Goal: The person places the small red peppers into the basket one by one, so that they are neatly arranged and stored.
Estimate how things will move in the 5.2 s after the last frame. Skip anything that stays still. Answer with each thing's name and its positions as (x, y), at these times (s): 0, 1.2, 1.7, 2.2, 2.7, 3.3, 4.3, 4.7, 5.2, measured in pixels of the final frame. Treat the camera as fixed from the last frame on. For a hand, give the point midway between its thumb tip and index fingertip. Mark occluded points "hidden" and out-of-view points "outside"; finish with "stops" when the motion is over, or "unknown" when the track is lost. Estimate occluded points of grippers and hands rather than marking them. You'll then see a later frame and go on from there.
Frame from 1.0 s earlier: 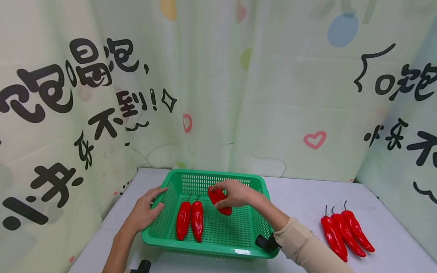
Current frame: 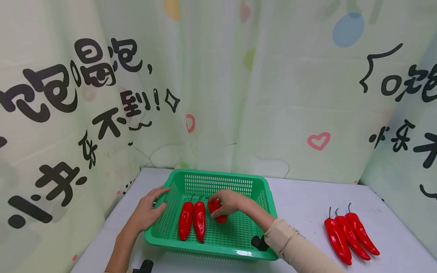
small red pepper: (216, 210) (209, 221) stops
right hand: (217, 208) (217, 202) (220, 196) (226, 194) (235, 191) (246, 194) (269, 203) (276, 205) (287, 210)

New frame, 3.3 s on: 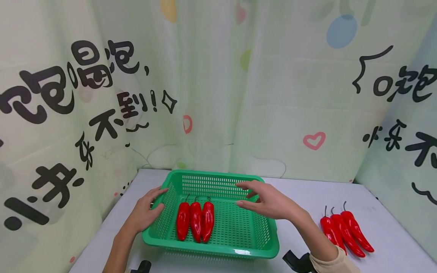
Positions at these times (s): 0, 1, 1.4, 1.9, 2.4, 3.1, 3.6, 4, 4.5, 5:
right hand: (243, 194) (265, 202) (272, 204) (283, 209) (294, 213) (307, 216) (319, 220) (324, 223) (324, 226) (323, 231)

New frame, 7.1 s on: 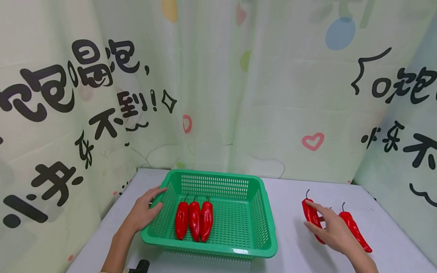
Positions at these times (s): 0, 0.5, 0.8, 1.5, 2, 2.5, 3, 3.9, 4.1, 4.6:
small red pepper: (313, 219) (306, 213) (301, 210) (287, 199) (275, 192) (267, 188) (258, 185) (242, 187) (240, 188) (232, 193)
right hand: (310, 213) (303, 207) (298, 204) (285, 194) (275, 189) (267, 186) (258, 183) (241, 183) (238, 185) (230, 189)

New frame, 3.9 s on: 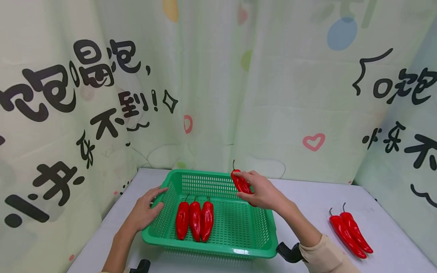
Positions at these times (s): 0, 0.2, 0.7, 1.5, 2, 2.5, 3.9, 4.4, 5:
small red pepper: (242, 187) (241, 189) (232, 193) (227, 204) (223, 211) (221, 216) (220, 222) stops
right hand: (241, 183) (239, 185) (230, 189) (225, 204) (221, 210) (219, 212) (229, 195) (234, 191) (246, 191)

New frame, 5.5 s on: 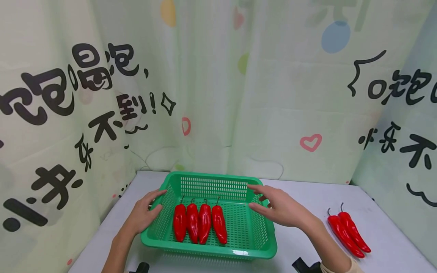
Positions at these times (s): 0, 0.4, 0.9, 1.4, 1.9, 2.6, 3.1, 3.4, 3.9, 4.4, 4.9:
small red pepper: (343, 237) (343, 237) (343, 237) (343, 237) (343, 237) (343, 237) (343, 237) (343, 237) (343, 237) (338, 225) (335, 232)
right hand: (254, 196) (264, 198) (275, 199) (287, 203) (296, 205) (309, 206) (318, 208) (324, 210) (330, 216) (334, 221) (332, 225)

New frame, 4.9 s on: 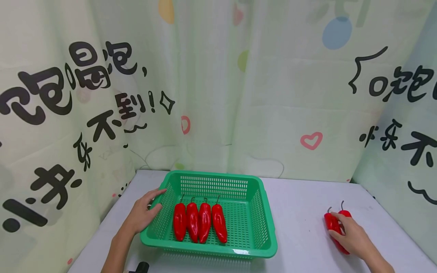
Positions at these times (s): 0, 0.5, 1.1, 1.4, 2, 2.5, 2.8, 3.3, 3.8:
small red pepper: (335, 233) (329, 232) (326, 231) (324, 224) (315, 214) (303, 206) (297, 203) (286, 199) (273, 193)
right hand: (333, 223) (327, 223) (327, 221) (325, 214) (317, 202) (306, 196) (300, 193) (290, 189) (277, 184)

